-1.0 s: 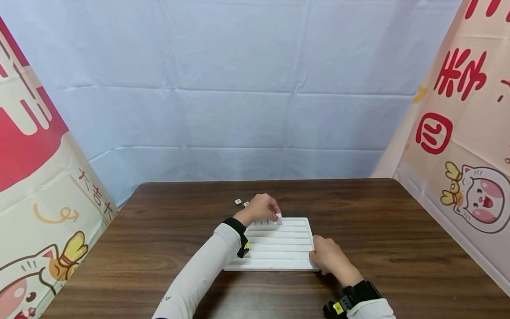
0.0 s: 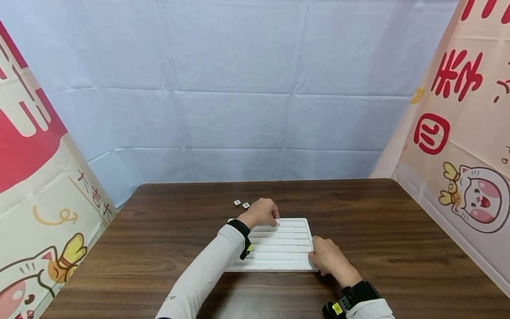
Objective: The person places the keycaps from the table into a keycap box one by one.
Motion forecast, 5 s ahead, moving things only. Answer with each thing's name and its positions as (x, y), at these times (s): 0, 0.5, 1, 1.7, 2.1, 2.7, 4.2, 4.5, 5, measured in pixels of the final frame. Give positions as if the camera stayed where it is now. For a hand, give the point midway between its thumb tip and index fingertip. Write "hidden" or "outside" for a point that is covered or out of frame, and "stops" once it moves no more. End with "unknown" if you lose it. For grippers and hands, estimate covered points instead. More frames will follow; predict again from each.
left hand: (282, 223) (282, 224) (282, 224) (283, 219) (282, 218) (272, 208) (247, 205) stops

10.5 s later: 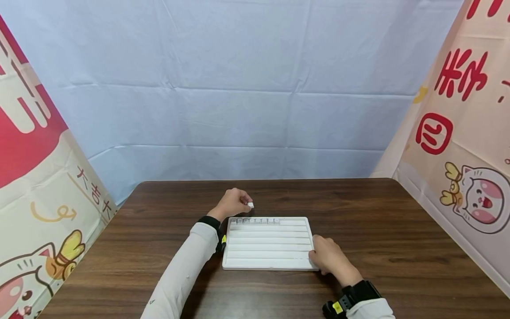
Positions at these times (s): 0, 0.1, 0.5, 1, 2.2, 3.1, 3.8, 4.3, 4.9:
small white keycap: (250, 205) (252, 205) (260, 207) (267, 211) (284, 217) (283, 219) stops
left hand: (258, 206) (259, 207) (266, 209) (273, 212) (288, 218) (288, 222) stops

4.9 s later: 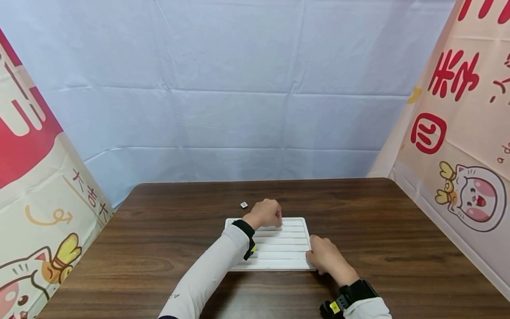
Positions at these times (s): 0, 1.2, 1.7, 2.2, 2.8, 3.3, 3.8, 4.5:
left hand: (285, 223) (289, 218) (288, 217) (283, 214) (268, 208) (261, 207) (255, 208) (252, 210)

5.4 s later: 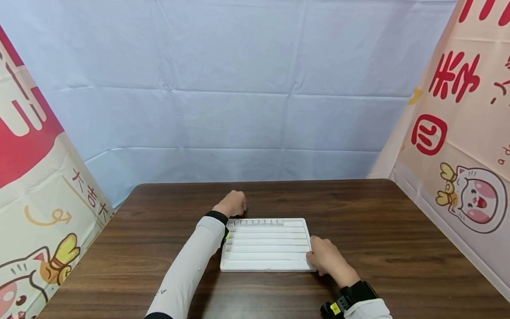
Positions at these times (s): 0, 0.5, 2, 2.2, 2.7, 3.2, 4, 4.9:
small white keycap: hidden hidden (248, 205) (247, 204) (248, 205) (249, 204) (250, 204) (260, 210)
left hand: (249, 210) (252, 206) (256, 205) (256, 208) (256, 206) (257, 206) (257, 206) (267, 214)

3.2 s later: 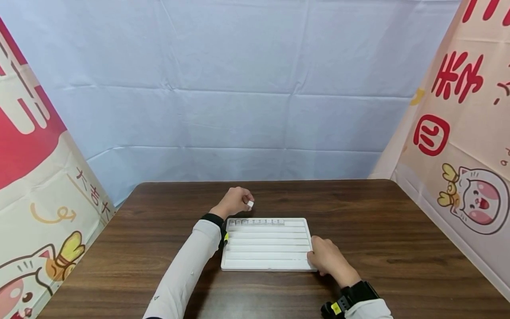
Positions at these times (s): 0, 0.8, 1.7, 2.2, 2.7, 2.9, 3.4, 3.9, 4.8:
small white keycap: (250, 204) (251, 204) (262, 210) (271, 212) (280, 214) (282, 215) (287, 217) stops
left hand: (258, 206) (258, 206) (268, 214) (277, 215) (287, 216) (289, 218) (293, 220) stops

